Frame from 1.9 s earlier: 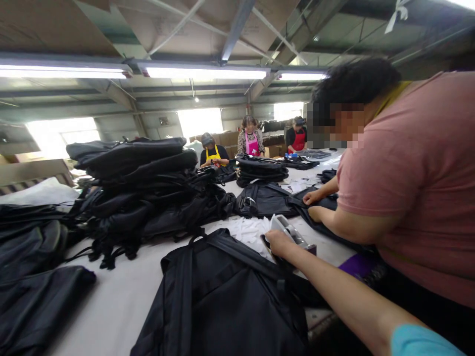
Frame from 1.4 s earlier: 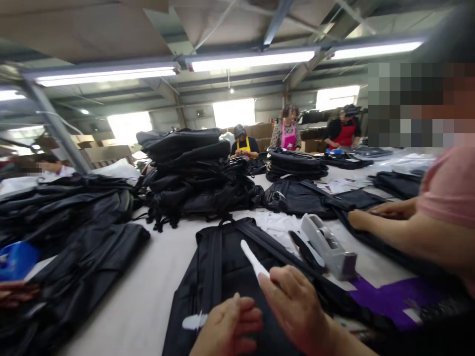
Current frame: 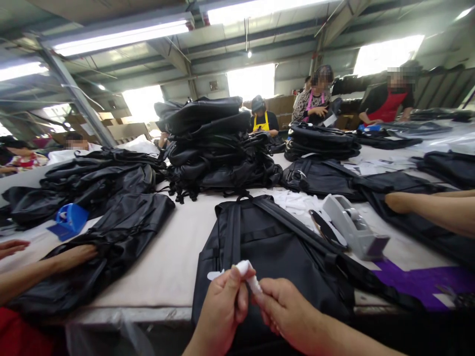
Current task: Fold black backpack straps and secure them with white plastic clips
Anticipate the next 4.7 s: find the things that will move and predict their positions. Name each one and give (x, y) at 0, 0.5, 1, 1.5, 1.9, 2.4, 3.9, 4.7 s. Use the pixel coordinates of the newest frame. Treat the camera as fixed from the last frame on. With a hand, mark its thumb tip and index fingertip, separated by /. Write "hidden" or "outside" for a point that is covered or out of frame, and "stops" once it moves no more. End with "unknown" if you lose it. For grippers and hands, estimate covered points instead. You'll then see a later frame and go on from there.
white ribbed plastic clip: (248, 274) (253, 277) (271, 259) (263, 251) (275, 272) (268, 263) (263, 292) (236, 258)
left hand: (237, 269)/(253, 273) (229, 277)/(239, 249) (256, 278)/(245, 252) (258, 291)/(262, 300) (268, 297)/(280, 317) (267, 293)/(272, 313) (257, 294)/(270, 314) (247, 289)/(251, 301)
right hand: (253, 293)/(260, 313) (264, 289)/(264, 299) (267, 255)/(260, 257) (268, 250)/(262, 256) (266, 259)/(270, 267) (280, 240)/(267, 228) (275, 314)/(250, 283) (263, 313)/(255, 291)

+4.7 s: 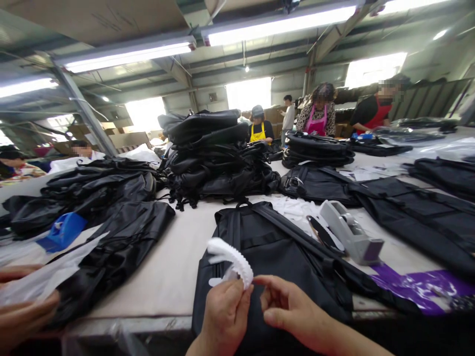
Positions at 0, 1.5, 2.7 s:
black smartphone: (324, 235) (324, 235) (342, 225)
left hand: (247, 291)/(251, 302) (236, 298)/(233, 277) unknown
right hand: (262, 312)/(255, 292) (310, 245)/(304, 242) (327, 247)/(327, 252)

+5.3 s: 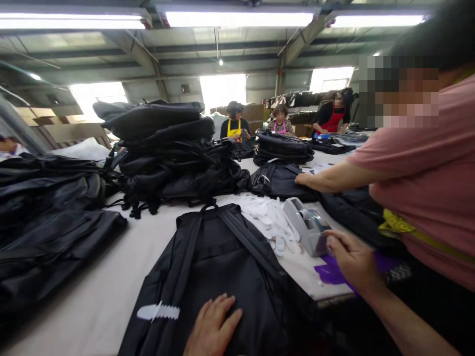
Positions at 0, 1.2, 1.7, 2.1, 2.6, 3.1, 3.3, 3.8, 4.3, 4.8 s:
black backpack shoulder strap: (263, 262) (242, 233) (228, 222) (233, 229) (233, 234) (232, 235) (231, 241) (238, 243) (236, 234) (234, 230)
left hand: (238, 349)/(241, 312) (242, 228)/(251, 232) (227, 210)/(227, 211) unknown

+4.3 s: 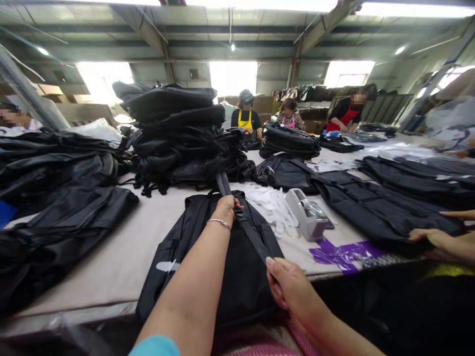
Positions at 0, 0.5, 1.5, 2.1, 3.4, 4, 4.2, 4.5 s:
black backpack shoulder strap: (240, 215) (239, 210) (236, 219) (237, 221) (241, 227) stops
left hand: (234, 192)/(237, 195) (231, 187)/(237, 192) (237, 204)/(239, 210) (235, 201)/(236, 207) (242, 209)/(247, 216) (246, 209)/(247, 215) (250, 214)/(247, 221) (248, 214)/(244, 220)
right hand: (268, 258)/(273, 281) (284, 267)/(290, 290) (244, 239)/(238, 229) (256, 252)/(261, 261) (246, 229)/(240, 243) (249, 240)/(247, 250) (248, 235)/(246, 248) (247, 238)/(246, 247)

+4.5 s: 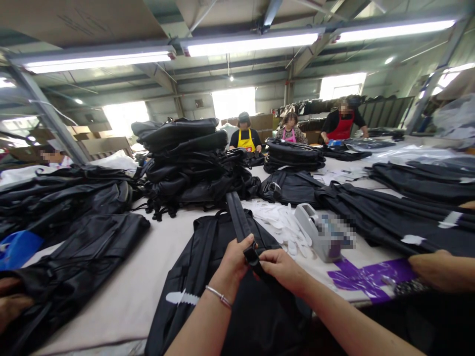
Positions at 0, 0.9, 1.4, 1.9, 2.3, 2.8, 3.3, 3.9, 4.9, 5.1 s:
black backpack shoulder strap: (250, 252) (252, 247) (252, 249) (254, 251) (253, 254) (256, 250) (259, 251) (260, 252) (250, 243) (247, 242)
left hand: (256, 235)/(253, 242) (248, 249)/(241, 236) (252, 253)/(256, 253) (252, 253)/(255, 260) (254, 258)/(255, 260) (250, 244)/(251, 245) (253, 240)/(251, 243) (255, 243)/(253, 243) (243, 223)/(249, 226) (237, 220)/(243, 223)
right hand: (256, 263)/(256, 273) (257, 253)/(258, 266) (258, 253)/(259, 266) (260, 258)/(260, 268) (259, 261)/(262, 271) (268, 264)/(269, 265) (280, 280)/(296, 297) (298, 307)/(321, 328) (268, 276)/(277, 291) (270, 278)/(276, 293)

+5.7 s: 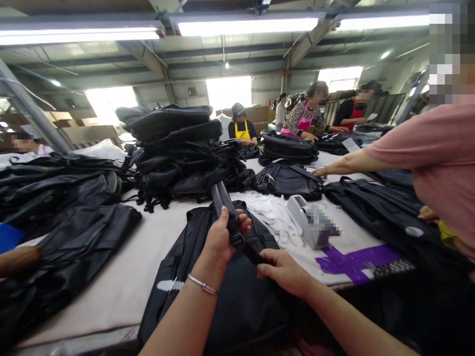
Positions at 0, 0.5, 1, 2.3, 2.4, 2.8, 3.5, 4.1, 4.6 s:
black backpack shoulder strap: (239, 237) (240, 225) (238, 231) (240, 231) (240, 232) (252, 229) (254, 232) (249, 238) (249, 238)
left hand: (226, 208)/(240, 212) (233, 198)/(240, 202) (234, 209)/(238, 209) (241, 214)/(245, 217) (240, 213)/(244, 216) (242, 226)/(252, 227) (255, 244)/(261, 236) (257, 251)/(262, 243) (252, 247)/(261, 240)
right hand: (261, 269)/(261, 274) (267, 270)/(268, 272) (252, 251)/(251, 242) (246, 241)/(244, 244) (246, 243)/(245, 247) (256, 238)/(254, 241) (256, 240)/(253, 243) (259, 244)/(254, 245) (256, 247)/(254, 253)

